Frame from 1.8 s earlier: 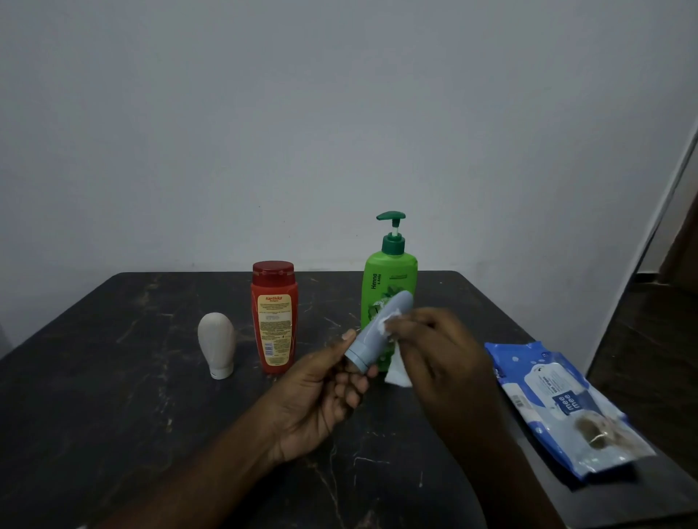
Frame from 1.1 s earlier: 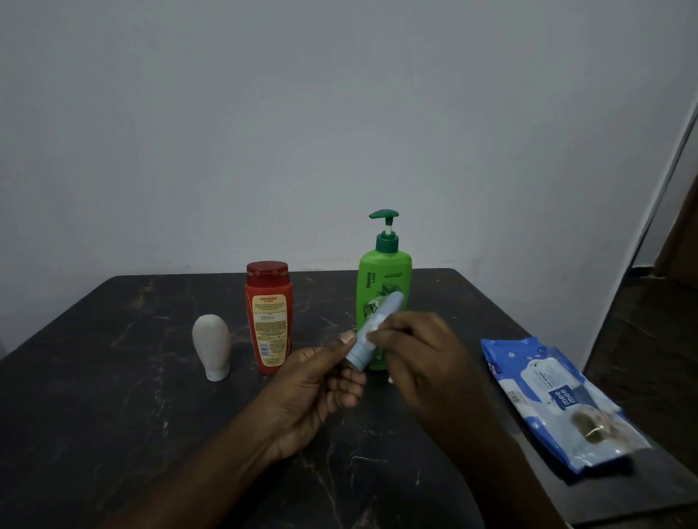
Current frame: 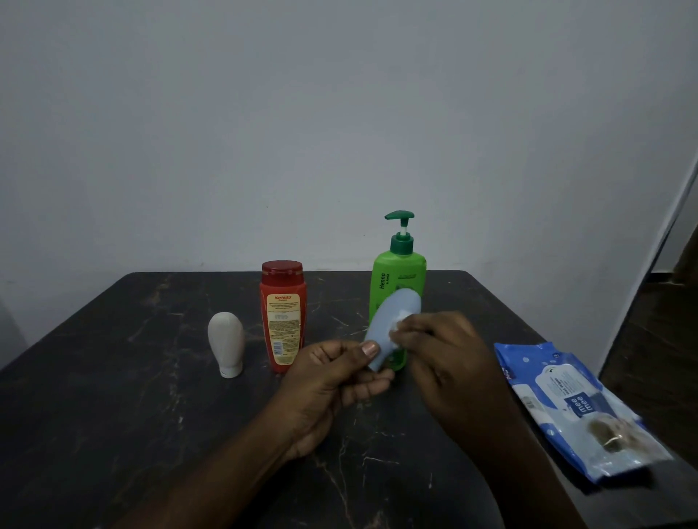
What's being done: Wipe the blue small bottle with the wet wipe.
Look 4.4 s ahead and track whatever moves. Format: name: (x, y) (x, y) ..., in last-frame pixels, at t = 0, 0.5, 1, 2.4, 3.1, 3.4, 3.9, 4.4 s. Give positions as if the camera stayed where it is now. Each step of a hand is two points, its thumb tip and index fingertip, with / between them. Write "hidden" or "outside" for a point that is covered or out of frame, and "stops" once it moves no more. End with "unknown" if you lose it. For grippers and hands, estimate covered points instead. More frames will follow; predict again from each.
small blue bottle: (392, 325) (398, 331) (399, 334) (396, 342) (392, 338) (391, 344) (384, 347) (394, 335)
white wet wipe: (399, 323) (428, 326) (425, 323) (418, 322) (385, 340) (424, 333) (393, 342) (444, 350)
left hand: (377, 349)/(384, 352) (388, 364)/(384, 354) (394, 371)/(390, 355) (393, 380)/(373, 356) (388, 382)/(360, 356) (385, 381)/(361, 353) (379, 377)/(355, 351) (376, 363)/(366, 337)
right hand: (413, 349)/(397, 334) (445, 330)/(432, 313) (436, 332)/(429, 316) (429, 340)/(419, 322) (398, 358)/(386, 345) (435, 342)/(422, 324) (414, 358)/(390, 347) (450, 320)/(441, 306)

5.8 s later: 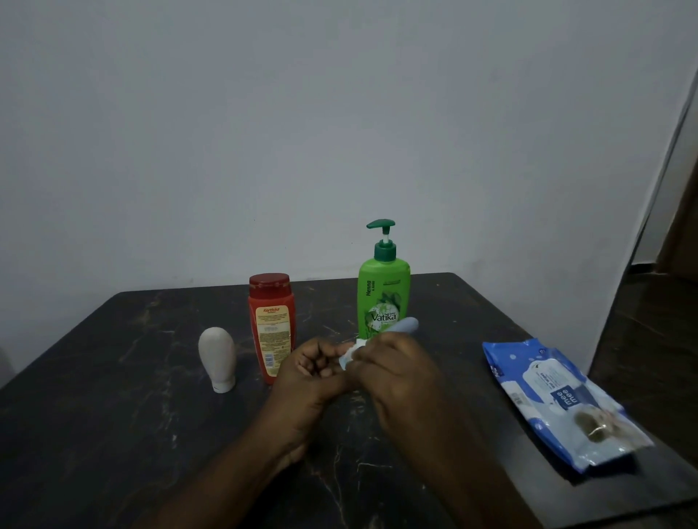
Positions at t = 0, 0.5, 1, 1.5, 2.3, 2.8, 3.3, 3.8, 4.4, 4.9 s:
small blue bottle: (386, 335) (385, 339) (373, 324) (380, 339) (377, 355) (363, 357) (342, 336) (336, 340) stops
white wet wipe: (352, 353) (420, 352) (382, 380) (400, 358) (395, 362) (374, 355) (430, 349) (367, 372) (350, 363) (354, 361)
left hand: (372, 378)/(354, 356) (373, 372)/(355, 355) (356, 347)/(368, 351) (362, 351)/(388, 368) (367, 357)/(391, 376) (355, 349)/(388, 361) (332, 327)/(362, 331) (338, 338)/(351, 332) (331, 339)/(345, 328) (330, 341)/(342, 327)
right hand: (363, 377)/(348, 362) (428, 320)/(420, 312) (385, 356)/(381, 349) (405, 336)/(407, 319) (405, 346)/(398, 332) (382, 365)/(373, 347) (430, 323)/(425, 310) (376, 364)/(371, 345) (362, 367)/(353, 350) (372, 371)/(359, 350)

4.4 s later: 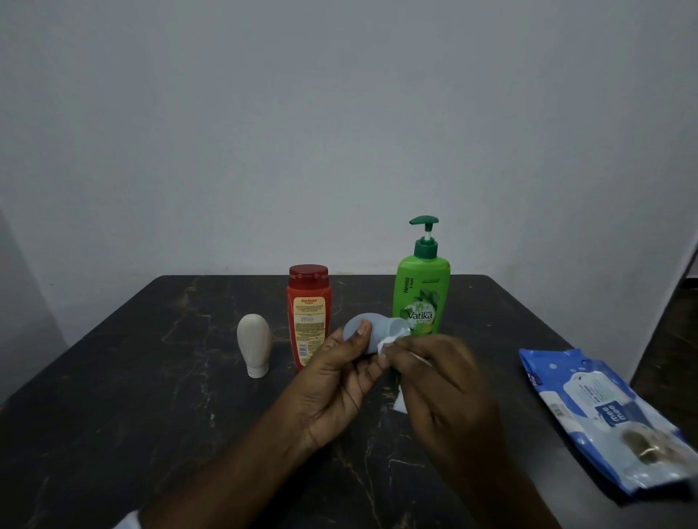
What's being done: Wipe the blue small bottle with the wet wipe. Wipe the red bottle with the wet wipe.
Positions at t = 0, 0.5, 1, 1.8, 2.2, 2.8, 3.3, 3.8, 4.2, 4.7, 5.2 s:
small blue bottle: (374, 333) (373, 333) (380, 338) (385, 345) (384, 344) (372, 330) (360, 322) (371, 336) (370, 341) (369, 341) (365, 331)
white wet wipe: (393, 356) (395, 354) (415, 364) (430, 382) (430, 381) (429, 391) (488, 372) (524, 354) (522, 356) (520, 357) (530, 354)
left hand: (371, 331)/(383, 321) (370, 333)/(380, 320) (380, 340)/(377, 318) (390, 352)/(378, 318) (386, 350)/(378, 321) (378, 335)/(361, 308) (378, 335)/(352, 302) (373, 343)/(363, 317) (370, 348)/(362, 318) (371, 349)/(362, 321) (378, 336)/(349, 274)
right hand: (406, 360)/(394, 343) (413, 366)/(400, 344) (426, 354)/(417, 335) (435, 351)/(416, 343) (422, 346)/(414, 342) (405, 364)/(393, 353) (474, 337)/(440, 336) (516, 319)/(486, 318) (513, 322)/(483, 318) (511, 321)/(484, 318) (520, 317)/(494, 314)

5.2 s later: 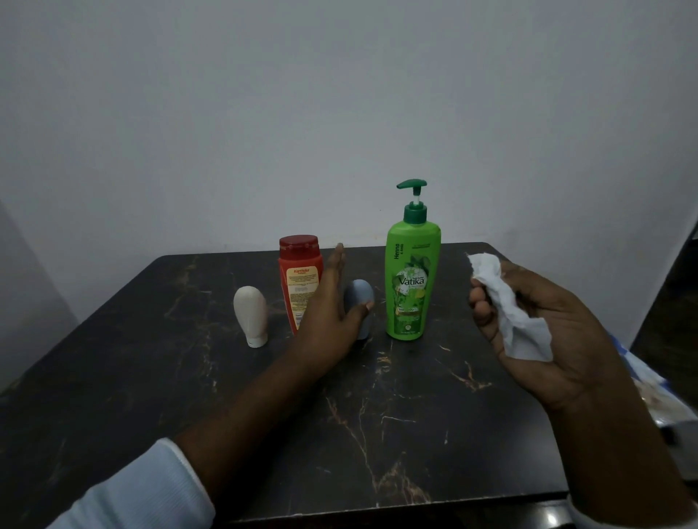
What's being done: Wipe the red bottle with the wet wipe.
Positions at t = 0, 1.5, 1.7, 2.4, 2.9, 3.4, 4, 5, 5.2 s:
white wet wipe: (510, 310) (426, 312) (400, 312) (416, 327) (397, 319) (368, 311) (339, 343) (354, 332) (391, 332)
red bottle: (300, 287) (367, 349) (377, 361) (383, 366) (370, 356) (370, 361) (347, 360) (353, 361) (361, 367)
left hand: (370, 303)/(339, 243) (365, 278)/(367, 285) (375, 285)/(379, 294) (379, 291)/(387, 301) (376, 274)/(407, 288) (363, 272)/(403, 297) (365, 268)/(399, 295) (357, 270)/(386, 293) (373, 277)/(395, 298)
right hand: (501, 275)/(475, 273) (429, 293)/(420, 278) (405, 307)/(397, 290) (420, 317)/(408, 301) (397, 315)/(389, 297) (375, 339)/(364, 312) (352, 358)/(331, 342) (365, 346)/(350, 324) (399, 314)/(389, 300)

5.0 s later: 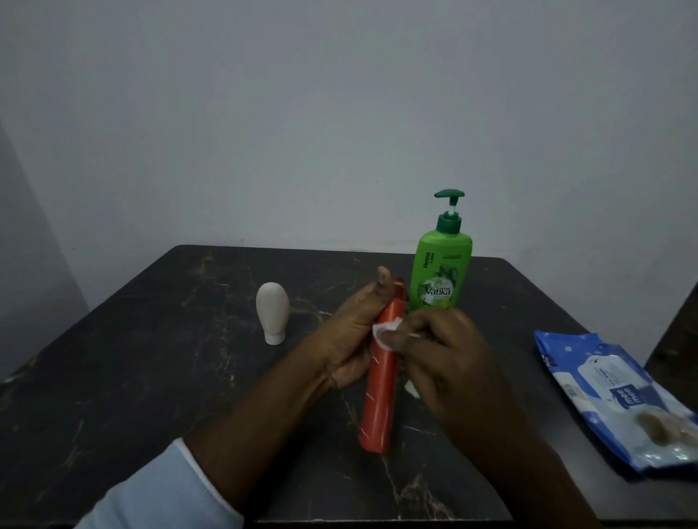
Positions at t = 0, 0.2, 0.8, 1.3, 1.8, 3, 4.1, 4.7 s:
white wet wipe: (388, 337) (426, 340) (399, 342) (385, 381) (397, 412) (399, 373) (435, 316) (388, 347)
red bottle: (383, 366) (388, 374) (381, 369) (381, 363) (366, 346) (363, 343) (382, 364) (385, 365)
left hand: (397, 275)/(417, 300) (410, 283)/(425, 306) (398, 274)/(425, 306) (390, 268)/(417, 294) (368, 261)/(395, 289) (360, 259)/(392, 284) (400, 273)/(418, 304) (386, 271)/(420, 303)
right hand: (400, 352)/(385, 328) (436, 323)/(425, 307) (407, 354)/(391, 340) (403, 390)/(376, 388) (395, 397)/(370, 391) (389, 342)/(380, 323) (451, 309)/(455, 282) (401, 356)/(387, 349)

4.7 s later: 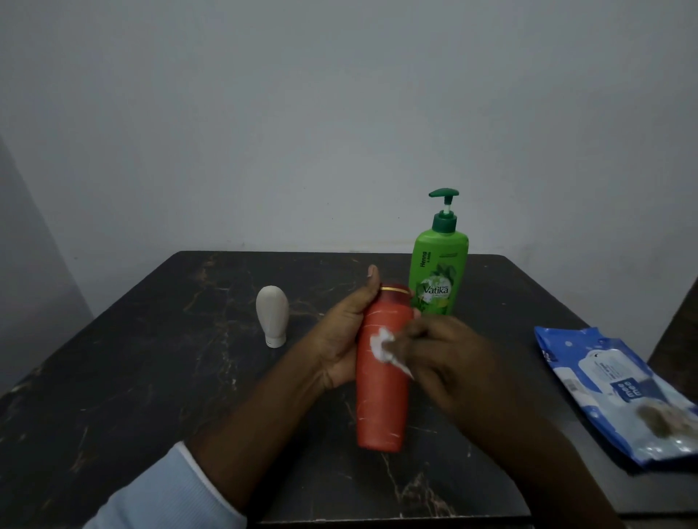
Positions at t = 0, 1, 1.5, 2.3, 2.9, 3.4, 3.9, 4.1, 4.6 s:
white wet wipe: (386, 348) (389, 329) (416, 318) (423, 315) (355, 376) (350, 404) (406, 315) (357, 354) (376, 363)
red bottle: (384, 366) (381, 375) (380, 367) (383, 373) (376, 366) (381, 363) (384, 372) (367, 346) (354, 330)
left hand: (382, 272)/(418, 303) (383, 291)/(425, 303) (405, 291)/(431, 299) (421, 303)/(438, 307) (411, 289)/(427, 287) (408, 292)/(419, 286) (409, 290)/(429, 289) (376, 267)/(404, 272) (342, 255)/(378, 264)
right hand: (399, 357)/(385, 351) (406, 341)/(388, 325) (425, 324)/(415, 307) (436, 319)/(425, 299) (357, 386)/(349, 383) (352, 415)/(332, 405) (420, 328)/(408, 304) (378, 367)/(352, 348) (385, 363)/(370, 351)

